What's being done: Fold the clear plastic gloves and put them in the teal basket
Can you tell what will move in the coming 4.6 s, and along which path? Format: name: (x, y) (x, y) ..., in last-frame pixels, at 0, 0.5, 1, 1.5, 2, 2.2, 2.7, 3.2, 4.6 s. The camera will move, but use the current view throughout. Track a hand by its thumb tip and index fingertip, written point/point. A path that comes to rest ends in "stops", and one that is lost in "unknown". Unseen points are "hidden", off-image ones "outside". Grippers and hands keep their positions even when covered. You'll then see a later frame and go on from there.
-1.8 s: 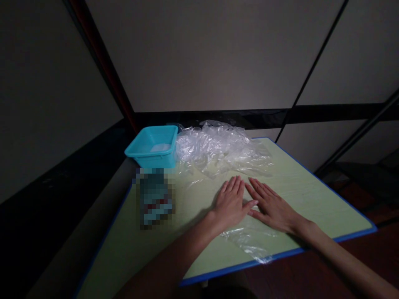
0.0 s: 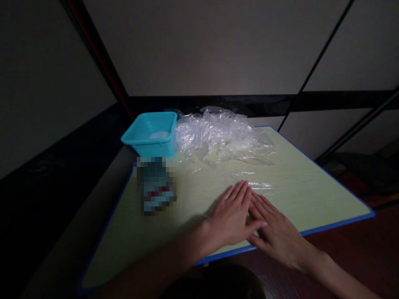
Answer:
left hand: (263, 221)/(249, 185) (231, 208)/(228, 183) (216, 204)/(214, 179) (216, 204)/(214, 179) (215, 202)/(212, 178) (216, 202)/(213, 178) (216, 202)/(212, 177) (214, 204)/(212, 178) (235, 247)/(246, 227)
right hand: (244, 234)/(243, 196) (243, 235)/(242, 196) (246, 236)/(243, 197) (277, 248)/(255, 237) (279, 247)/(256, 237) (281, 248)/(257, 237) (285, 249)/(260, 238) (286, 251)/(263, 241) (256, 242)/(242, 198)

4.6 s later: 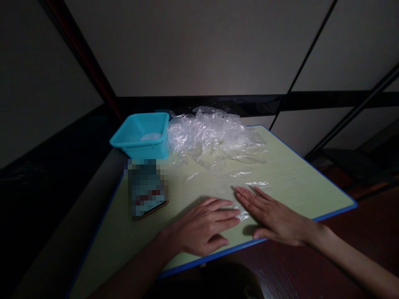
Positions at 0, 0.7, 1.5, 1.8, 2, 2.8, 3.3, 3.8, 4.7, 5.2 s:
left hand: (230, 246)/(241, 225) (213, 219)/(220, 194) (210, 221)/(214, 191) (221, 215)/(226, 193) (225, 220)/(233, 196) (212, 191)/(219, 176) (207, 186)/(211, 167) (207, 185)/(210, 168) (209, 192)/(215, 177) (214, 194)/(223, 185)
right hand: (251, 239)/(236, 197) (252, 236)/(237, 194) (254, 210)/(240, 180) (224, 165)/(220, 166) (221, 161)/(218, 161) (221, 163)/(225, 159) (225, 173)/(222, 161) (222, 169)/(220, 152) (236, 182)/(218, 172) (227, 183)/(220, 181)

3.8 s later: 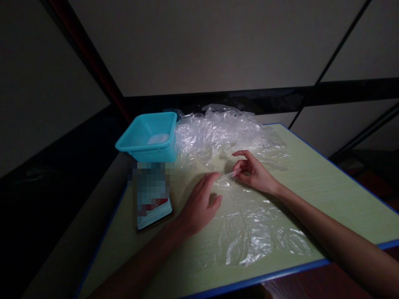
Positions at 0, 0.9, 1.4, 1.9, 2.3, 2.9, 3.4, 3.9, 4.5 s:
left hand: (217, 195)/(222, 176) (220, 204)/(227, 187) (226, 207)/(236, 197) (233, 221)/(240, 208) (234, 236)/(240, 214) (231, 237)/(238, 216) (231, 240)/(239, 217) (226, 222)/(233, 206) (227, 234)/(236, 236)
right hand: (236, 177)/(233, 158) (252, 195)/(231, 183) (241, 195)/(234, 193) (243, 195)/(240, 198) (243, 195)/(242, 199) (243, 190)/(241, 193) (242, 190)/(241, 194) (242, 190)/(241, 194) (251, 190)/(240, 195)

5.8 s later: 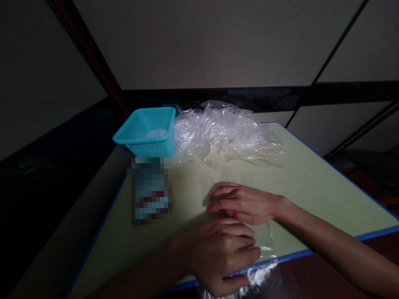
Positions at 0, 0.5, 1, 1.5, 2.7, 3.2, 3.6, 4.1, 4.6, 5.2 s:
clear plastic glove: (240, 243) (237, 225) (237, 223) (236, 223) (237, 225) (235, 231) (236, 227) (235, 228) (234, 222) (234, 192)
left hand: (251, 285)/(262, 262) (212, 191)/(219, 178) (214, 200)/(215, 179) (232, 240)/(249, 210) (220, 194)/(246, 208) (210, 187)/(244, 204) (206, 178)/(240, 204) (208, 188)/(237, 209) (211, 186)/(236, 210) (218, 193)/(231, 202)
right hand: (227, 217)/(208, 215) (233, 185)/(216, 175) (232, 185)/(218, 169) (234, 180)/(219, 165) (256, 201)/(237, 189) (274, 240)/(252, 210) (271, 256)/(248, 255) (272, 280)/(244, 251) (271, 228)/(247, 223) (245, 169)/(243, 184)

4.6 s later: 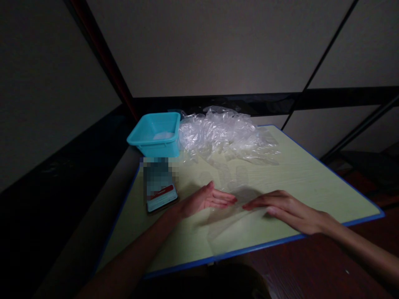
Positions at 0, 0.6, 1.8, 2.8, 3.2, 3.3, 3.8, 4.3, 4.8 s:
clear plastic glove: (234, 209) (234, 185) (230, 186) stops
left hand: (214, 179)/(237, 201) (221, 185)/(232, 194) (217, 179)/(229, 188) (205, 176)/(199, 162) (202, 176)/(197, 160) (202, 177)/(197, 160) (202, 178)/(204, 164) (227, 197)/(229, 180) (203, 195)/(205, 179)
right hand: (265, 211)/(245, 210) (243, 165)/(242, 179) (253, 190)/(254, 166) (253, 184)/(251, 163) (243, 168)/(243, 155) (242, 169)/(242, 156) (244, 169)/(241, 158) (240, 181)/(233, 175) (259, 179)/(257, 172)

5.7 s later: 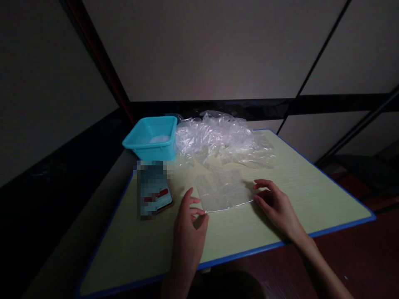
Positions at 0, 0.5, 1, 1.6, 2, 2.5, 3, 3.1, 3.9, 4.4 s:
left hand: (204, 214)/(194, 190) (205, 213)/(195, 190) (205, 213)/(195, 190) (206, 214)/(195, 190) (228, 230)/(225, 200) (236, 238)/(227, 203) (234, 251)/(227, 209) (233, 253)/(226, 210) (232, 251)/(227, 209) (236, 256)/(226, 208)
right hand: (256, 196)/(254, 184) (257, 197)/(256, 185) (258, 197)/(256, 186) (259, 196)/(257, 186) (234, 225)/(229, 197) (236, 230)/(223, 204) (238, 234)/(223, 207) (238, 234)/(224, 207) (256, 229)/(249, 201) (256, 228)/(249, 201)

